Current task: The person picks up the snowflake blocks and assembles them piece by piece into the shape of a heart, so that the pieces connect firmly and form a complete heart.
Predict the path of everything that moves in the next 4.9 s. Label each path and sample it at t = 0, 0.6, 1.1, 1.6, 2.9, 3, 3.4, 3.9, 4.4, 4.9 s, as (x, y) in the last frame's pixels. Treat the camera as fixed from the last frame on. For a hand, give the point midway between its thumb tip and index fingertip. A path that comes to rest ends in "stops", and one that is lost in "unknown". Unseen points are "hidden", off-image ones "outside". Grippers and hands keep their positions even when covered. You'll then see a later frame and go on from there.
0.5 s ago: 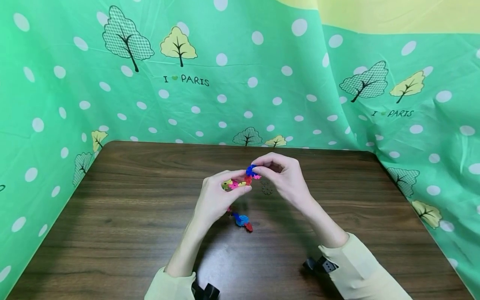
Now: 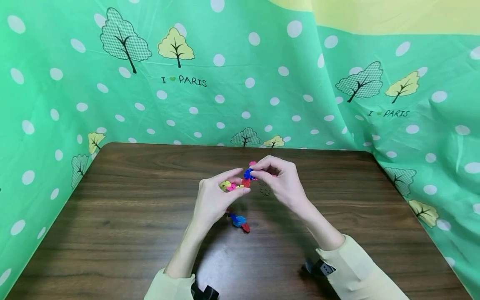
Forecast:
multicolored snowflake block chain: (227, 211) (226, 210) (227, 208) (225, 209) (217, 209) stops
blue snowflake block: (250, 174) (246, 173) (243, 173) (240, 175) (229, 171) stops
left hand: (254, 180) (253, 180) (248, 177) (244, 178) (234, 175) stops
right hand: (259, 172) (254, 171) (253, 168) (251, 169) (278, 180) (277, 181) (272, 186) (271, 191) stops

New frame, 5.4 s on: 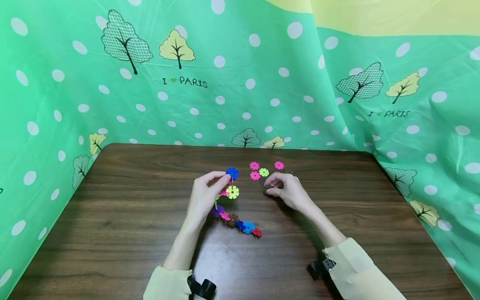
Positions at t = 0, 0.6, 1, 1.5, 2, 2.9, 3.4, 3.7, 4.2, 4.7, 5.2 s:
blue snowflake block: (233, 174) (236, 175) (238, 176) (241, 177) stops
brown snowflake block: (266, 190) (266, 178) (256, 178) (253, 180) stops
left hand: (237, 177) (240, 178) (243, 179) (245, 180) (248, 181) stops
right hand: (274, 189) (275, 178) (265, 179) (262, 180) (263, 179) (262, 183) stops

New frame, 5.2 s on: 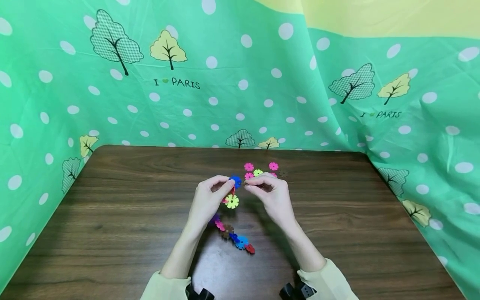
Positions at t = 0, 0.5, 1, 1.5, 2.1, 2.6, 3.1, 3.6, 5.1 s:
blue snowflake block: (235, 182) (234, 184) (228, 181) stops
brown snowflake block: (243, 183) (241, 182) (235, 179) stops
pink snowflake block: (273, 175) (273, 175) (273, 175) (273, 175) (273, 175) (273, 175) (271, 176) (272, 176) (256, 174)
left hand: (242, 183) (242, 184) (235, 180) stops
right hand: (252, 185) (252, 182) (268, 173) (286, 163) (287, 165) (278, 174) (277, 177) (279, 178) (263, 171)

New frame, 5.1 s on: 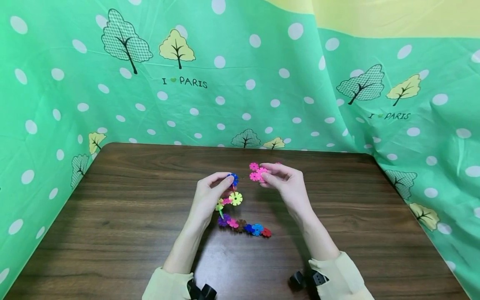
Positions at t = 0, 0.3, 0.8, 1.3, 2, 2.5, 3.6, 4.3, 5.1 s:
multicolored snowflake block chain: (223, 215) (224, 215) (224, 216) (223, 216) (223, 217) (222, 217) (226, 226) stops
blue snowflake block: (234, 180) (235, 180) (237, 181) (236, 183) (236, 184) (236, 183) (231, 197) (226, 196) (223, 195)
brown snowflake block: (241, 178) (242, 178) (243, 180) (243, 181) (243, 182) (243, 181) (237, 189) (231, 189) hidden
pink snowflake block: (263, 174) (257, 177) (255, 179) (254, 180) (253, 181) (252, 180) (245, 185) (238, 183) (237, 181)
right hand: (269, 171) (265, 175) (263, 176) (261, 178) (261, 180) (259, 179) (254, 183) (263, 176) (277, 172)

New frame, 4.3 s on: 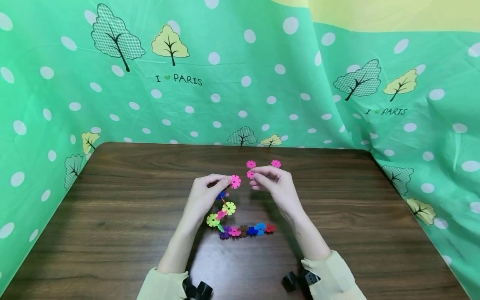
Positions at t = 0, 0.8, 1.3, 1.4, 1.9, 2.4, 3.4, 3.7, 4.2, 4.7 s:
brown snowflake block: hidden (260, 181) (260, 181) (260, 181) (260, 180) (262, 179) (258, 175) (249, 181) (245, 183) (245, 184)
right hand: (260, 174) (274, 170) (269, 178) (268, 179) (266, 180) (269, 182) (266, 178) (258, 182) (254, 186) (252, 186)

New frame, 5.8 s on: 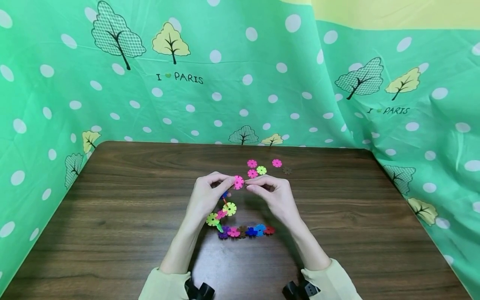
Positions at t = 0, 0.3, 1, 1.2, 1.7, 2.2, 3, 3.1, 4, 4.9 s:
pink snowflake block: (239, 182) (238, 182) (240, 182) (239, 183) (232, 180) stops
brown snowflake block: (246, 183) (246, 184) (247, 182) (246, 183) (240, 179) stops
left hand: (242, 180) (244, 181) (244, 181) (245, 182) (238, 180) (235, 177) stops
right hand: (254, 186) (254, 187) (254, 184) (254, 185) (264, 176) (279, 165) (286, 159) (286, 159) (282, 163) (284, 159)

